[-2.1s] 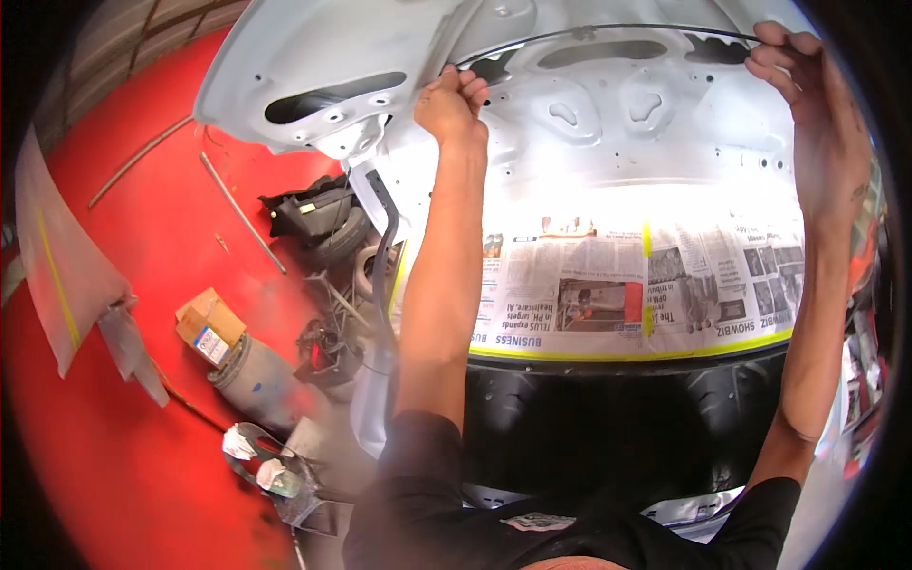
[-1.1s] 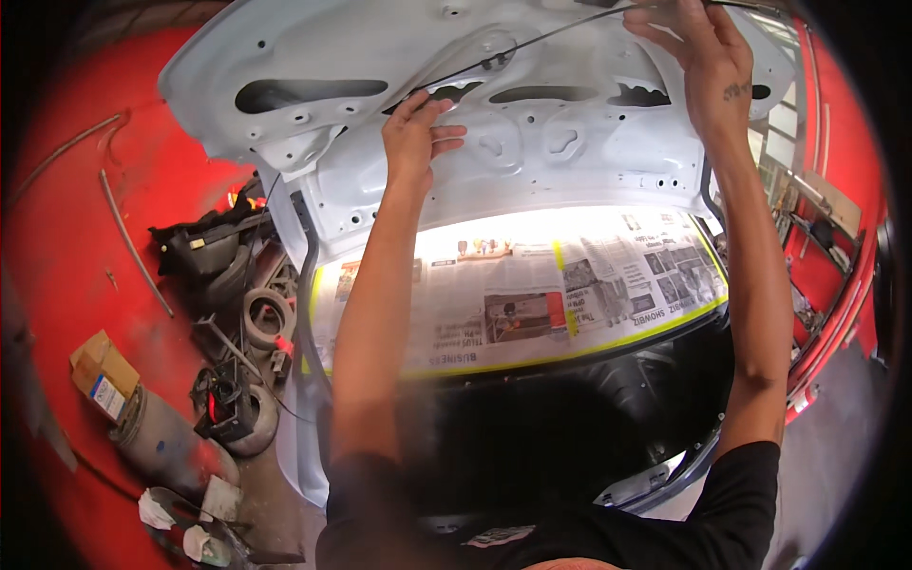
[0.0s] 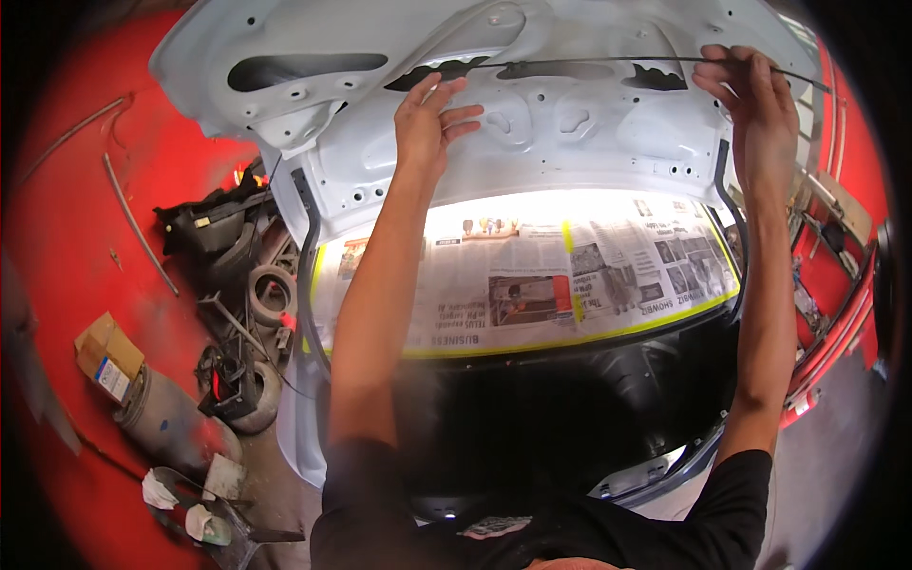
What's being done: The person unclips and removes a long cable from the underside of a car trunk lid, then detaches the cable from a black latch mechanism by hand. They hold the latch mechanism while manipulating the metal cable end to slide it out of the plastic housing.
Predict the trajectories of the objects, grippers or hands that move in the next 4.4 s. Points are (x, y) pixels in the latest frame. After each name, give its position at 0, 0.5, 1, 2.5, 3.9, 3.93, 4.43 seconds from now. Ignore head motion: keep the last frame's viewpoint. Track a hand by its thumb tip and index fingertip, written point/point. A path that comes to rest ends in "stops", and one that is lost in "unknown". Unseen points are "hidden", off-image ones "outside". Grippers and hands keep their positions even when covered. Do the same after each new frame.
long black release cable: (556, 60) (573, 71) (568, 81) (466, 63) (494, 58) stops
left hand: (442, 86)/(441, 77) (474, 116)/(478, 107) (459, 190)/(467, 181) (322, 332)/(306, 325) (494, 74)/(501, 59) (496, 74)/(502, 59) (497, 67)/(502, 68)
right hand: (757, 61)/(727, 48) (725, 62)/(690, 51) (712, 84)/(685, 70) outside (520, 16)/(524, 10) (524, 19)/(529, 14) (513, 43)/(512, 31)

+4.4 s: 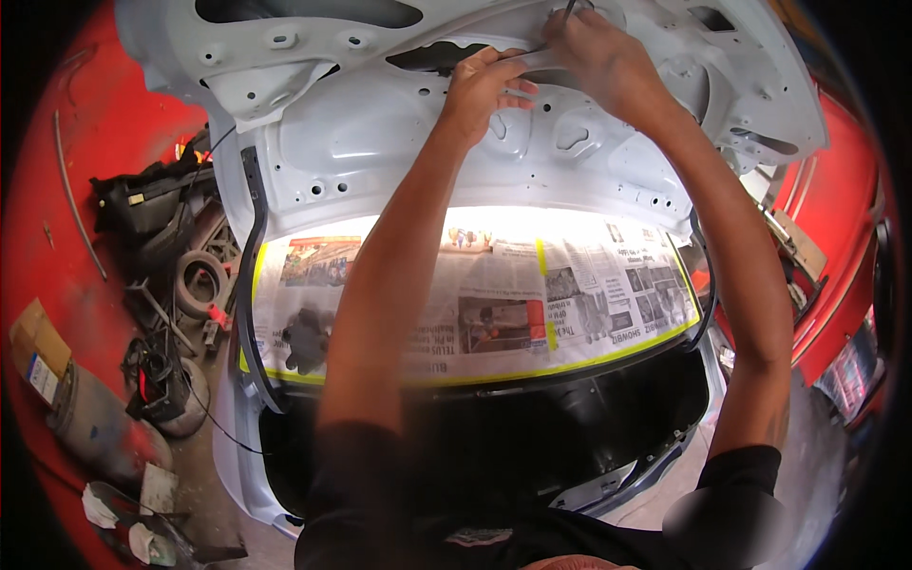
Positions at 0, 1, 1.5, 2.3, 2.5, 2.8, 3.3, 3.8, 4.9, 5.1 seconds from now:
long black release cable: (527, 53) (519, 51) (543, 48) (539, 90) (523, 88) (546, 90) (545, 95) (539, 103) (566, 108) (558, 113)
left hand: (523, 66)/(526, 69) (472, 94)/(479, 56) (470, 85)/(473, 53) (493, 79)/(483, 60) (477, 84)/(471, 62) (533, 54)/(534, 29) (540, 62)/(541, 55) (525, 53)/(531, 38) (548, 185)/(561, 180) (511, 203)/(520, 192)
right hand: (563, 45)/(564, 32) (571, 35)/(570, 27) (626, 36)/(618, 16) (588, 92)/(578, 80) (571, 82)/(559, 72) (569, 77)/(556, 67) (559, 90)/(543, 70) (562, 119)/(541, 110) (540, 151)/(541, 128) (529, 166)/(533, 131)

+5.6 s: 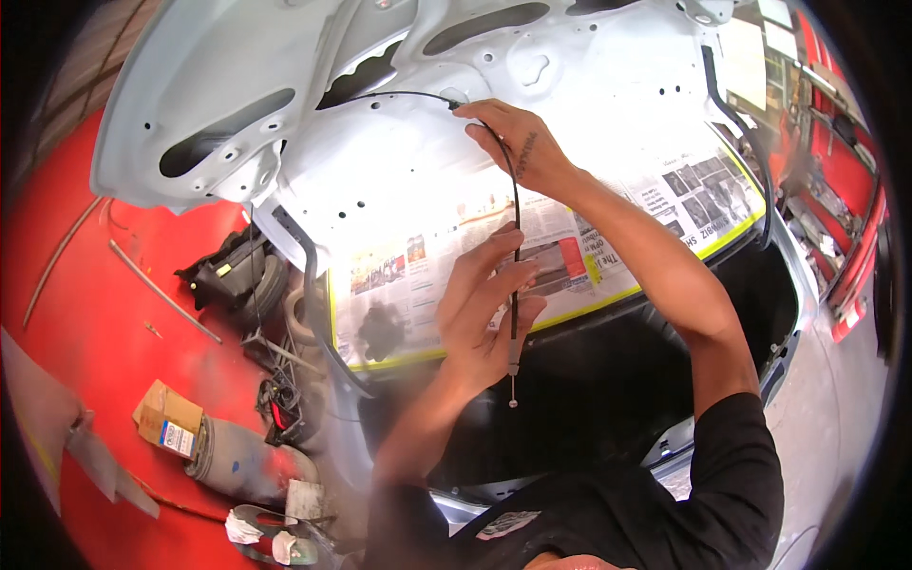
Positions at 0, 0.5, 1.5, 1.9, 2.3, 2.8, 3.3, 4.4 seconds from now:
long black release cable: (428, 94) (447, 99) (463, 114) (456, 122) (476, 124) (469, 141) (479, 141) (468, 152)
left hand: (540, 293)/(533, 266) (558, 299)/(554, 270) (544, 316)/(539, 276) (541, 459)/(547, 436) (512, 492)/(515, 485) (507, 505)/(514, 503) unknown
right hand: (472, 129)/(461, 111) (500, 120)/(479, 108) (513, 169)/(490, 161) (504, 214)/(486, 197) (572, 214)/(556, 204) (586, 239)/(569, 230) (585, 249)/(570, 233) (571, 261)/(558, 244)

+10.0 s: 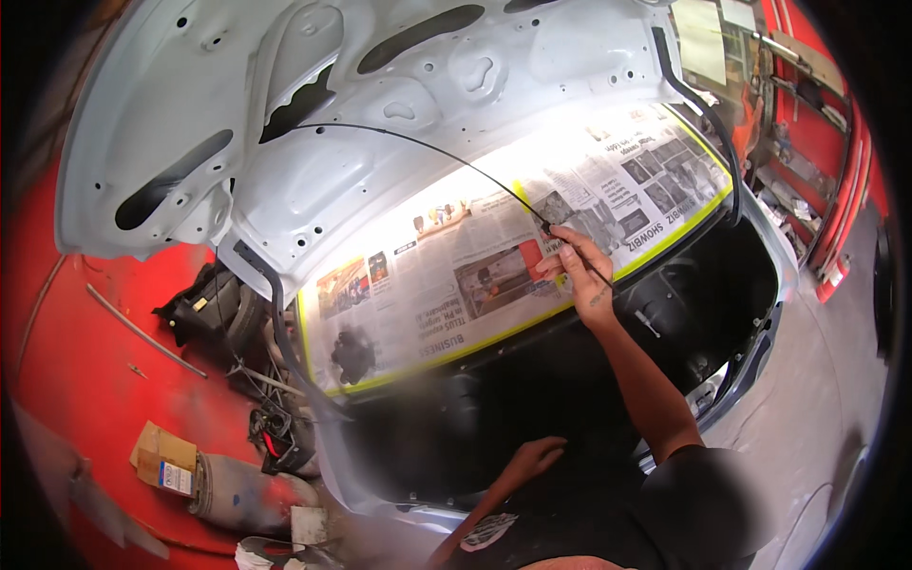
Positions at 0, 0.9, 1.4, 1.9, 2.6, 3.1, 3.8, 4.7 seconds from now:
long black release cable: (430, 145) (431, 167) (439, 169) (442, 169) (384, 147) (463, 165) (448, 154) (326, 170)
left hand: (559, 452)/(562, 441) (534, 437)/(535, 429) (419, 118)/(416, 83) (409, 60)/(380, 53) (454, 135)/(448, 98) (423, 418)/(423, 413) (314, 427)/(328, 426) (318, 426)/(321, 415)
right hand: (563, 247)/(551, 231) (531, 267)/(522, 245) (526, 273)/(520, 247) (527, 276)/(523, 247) (532, 265)/(521, 248) (556, 245)/(543, 229) (578, 173)/(563, 148) (592, 139)/(573, 117)

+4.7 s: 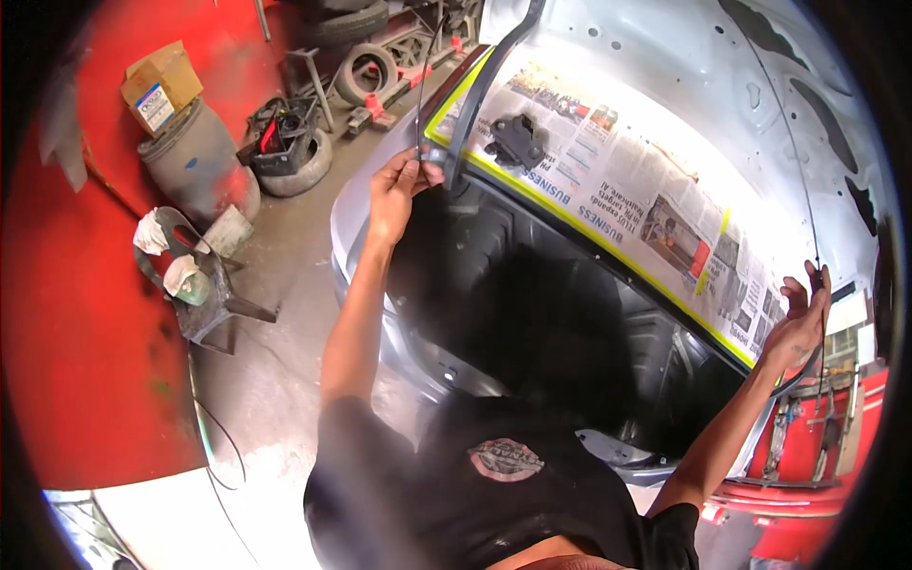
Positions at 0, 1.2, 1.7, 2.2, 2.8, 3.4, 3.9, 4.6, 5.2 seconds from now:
long black release cable: (777, 100) (787, 113) (798, 147) (804, 171) (806, 174) (822, 171) (825, 165) (826, 159) (819, 148)
left hand: (415, 159)/(426, 151) (425, 170)/(432, 162) (416, 172)/(424, 163) (408, 171)/(385, 148) outside outside unknown
right hand: (822, 291)/(822, 266) (810, 304)/(811, 278) (801, 297)/(810, 278) (796, 293)/(804, 274) (799, 295)/(801, 270) (830, 268)/(837, 248) (839, 255)/(845, 237) (838, 245)/(843, 227) (827, 248)/(832, 232)

